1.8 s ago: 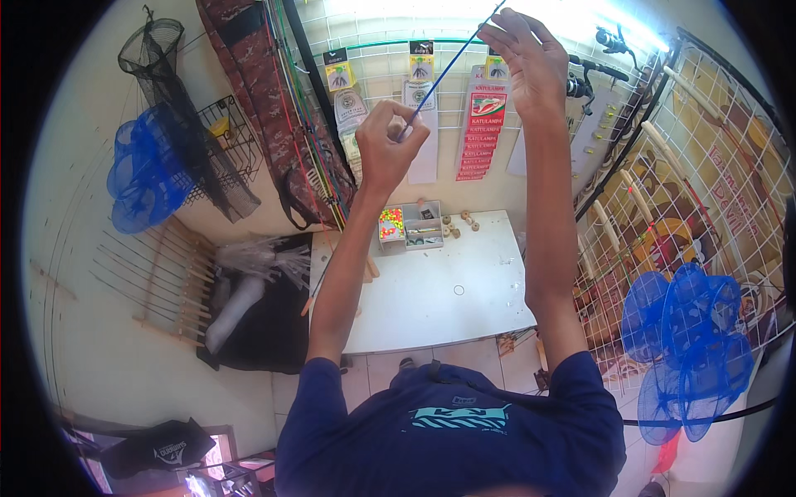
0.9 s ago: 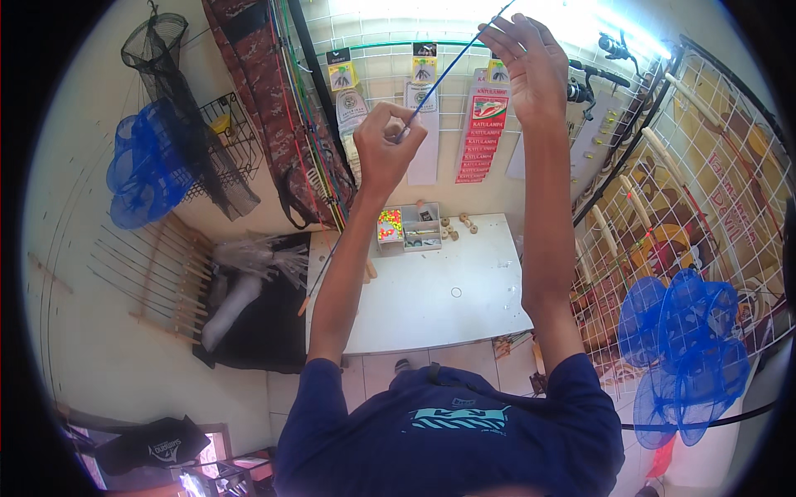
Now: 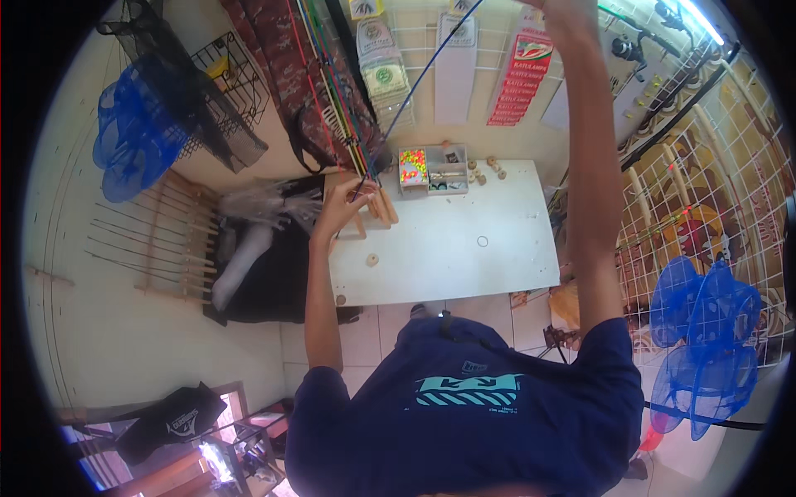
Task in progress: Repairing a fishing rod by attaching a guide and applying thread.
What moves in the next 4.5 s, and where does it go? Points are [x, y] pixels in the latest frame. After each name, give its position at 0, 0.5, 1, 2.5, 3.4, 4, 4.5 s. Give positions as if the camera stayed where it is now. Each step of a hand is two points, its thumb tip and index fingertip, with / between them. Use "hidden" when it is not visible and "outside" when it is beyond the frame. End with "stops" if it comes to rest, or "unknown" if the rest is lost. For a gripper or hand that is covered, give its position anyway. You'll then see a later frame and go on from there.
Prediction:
blue fishing rod with wooden handle: [398, 114] [372, 127] [405, 115] [418, 121] [420, 140] stops
small wooden spool of thread: [372, 260] [372, 260] [372, 260] hidden [377, 253] [403, 213] [401, 217]
left hand: [370, 197]/[372, 187] [379, 167]/[383, 155] [415, 149]/[417, 139] [418, 161]/[424, 159] [384, 265]/[377, 251] [408, 238]/[403, 212] [405, 244]/[396, 207]
right hand: outside outside [404, 144]/[414, 133] [426, 169]/[428, 166] [440, 242]/[447, 230] [420, 220]/[415, 202] [422, 216]/[416, 219]

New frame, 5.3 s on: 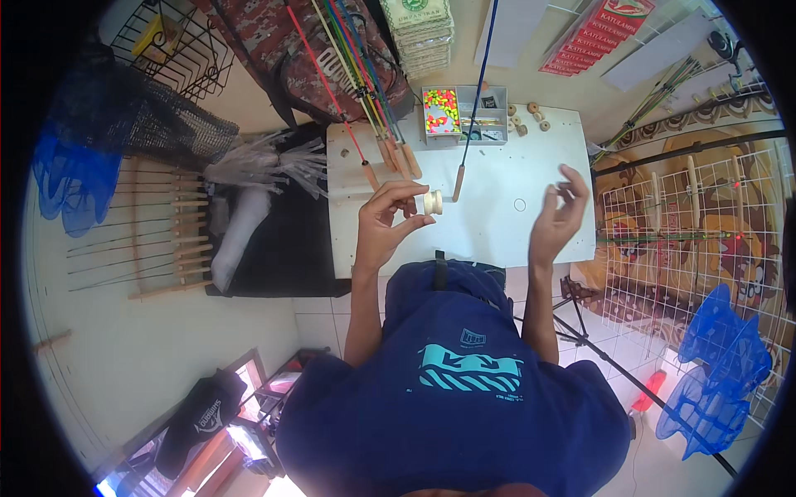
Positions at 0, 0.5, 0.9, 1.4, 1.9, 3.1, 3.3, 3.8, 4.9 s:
small wooden spool of thread: [433, 203] [439, 215] [400, 196] [365, 192] [415, 201] [405, 200] [408, 201] [424, 213] [429, 232]
left hand: [433, 223]/[426, 190] [435, 235]/[434, 202] [408, 218]/[399, 184] [373, 209]/[357, 178] [419, 224]/[410, 185] [412, 223]/[399, 182] [413, 225]/[400, 183] [423, 237]/[417, 197] [421, 246]/[424, 233]
right hand: [549, 189]/[561, 167] [458, 223]/[454, 207] [540, 178]/[543, 173] [623, 171]/[636, 165] [449, 214]/[452, 145] [635, 183]/[630, 177] [628, 175]/[632, 167] [500, 176]/[500, 147] [467, 218]/[463, 212]

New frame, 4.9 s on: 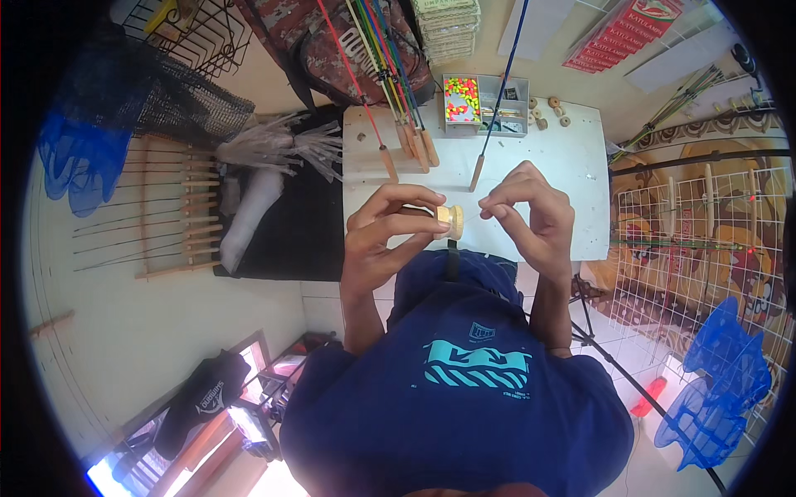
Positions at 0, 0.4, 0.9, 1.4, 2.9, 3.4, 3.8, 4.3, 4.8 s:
small wooden spool of thread: [449, 221] [454, 224] [470, 233] [469, 228] [432, 192] [428, 211] [419, 205] [408, 210] [403, 215]
left hand: [439, 235]/[443, 222] [442, 239]/[450, 224] [461, 252]/[468, 221] [461, 244]/[464, 214] [430, 206]/[428, 185] [425, 226]/[425, 205] [413, 216]/[413, 197] [409, 218]/[408, 202] [411, 208]/[407, 194]
right hand: [488, 209]/[485, 203] [494, 210]/[490, 204] [484, 193]/[482, 186] [489, 181]/[486, 178] [442, 232]/[439, 231] [438, 248]/[435, 242] [437, 247]/[434, 241] [469, 224]/[466, 220] [456, 233]/[456, 227]

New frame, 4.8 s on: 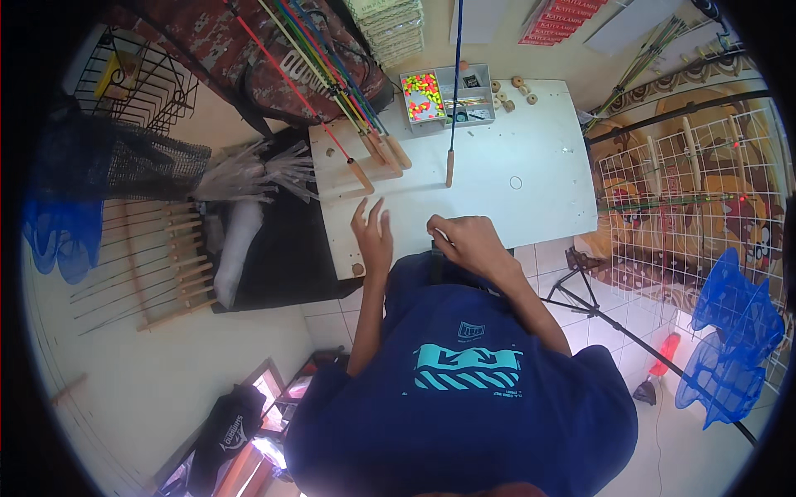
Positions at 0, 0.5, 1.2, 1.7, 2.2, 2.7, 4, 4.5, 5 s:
small wooden spool of thread: [384, 223] [381, 228] [381, 228] [381, 228] [381, 228] [381, 228] [399, 203] [397, 181] [403, 182]
left hand: [390, 215]/[384, 201] [368, 215]/[368, 217] [301, 221]/[306, 229] [307, 234]/[312, 242] [303, 241]/[308, 249] [364, 206]/[364, 212] [399, 217]/[393, 197] [400, 199]/[385, 171] [403, 195]/[393, 172]
right hand: [437, 234]/[437, 228] [463, 198]/[461, 193] [587, 143]/[583, 149] [653, 122]/[642, 96] [643, 115]/[641, 100] [507, 79]/[531, 49] [450, 199]/[447, 174] [434, 202]/[423, 211] [445, 236]/[441, 241]

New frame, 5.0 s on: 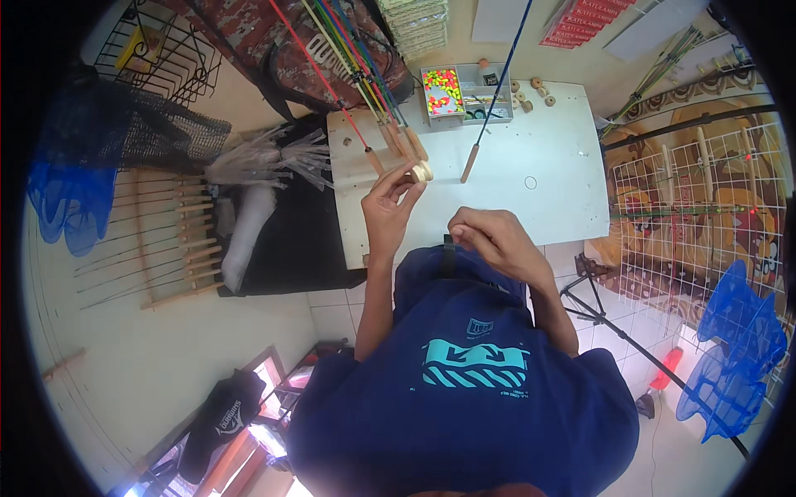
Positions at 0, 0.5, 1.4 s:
small wooden spool of thread: [420, 173] [438, 210] [403, 180]
left hand: [420, 185]/[411, 162] [429, 218]/[434, 194] [397, 183]/[399, 176]
right hand: [460, 226]/[456, 231] [477, 149]/[465, 158] [449, 217]/[448, 225]

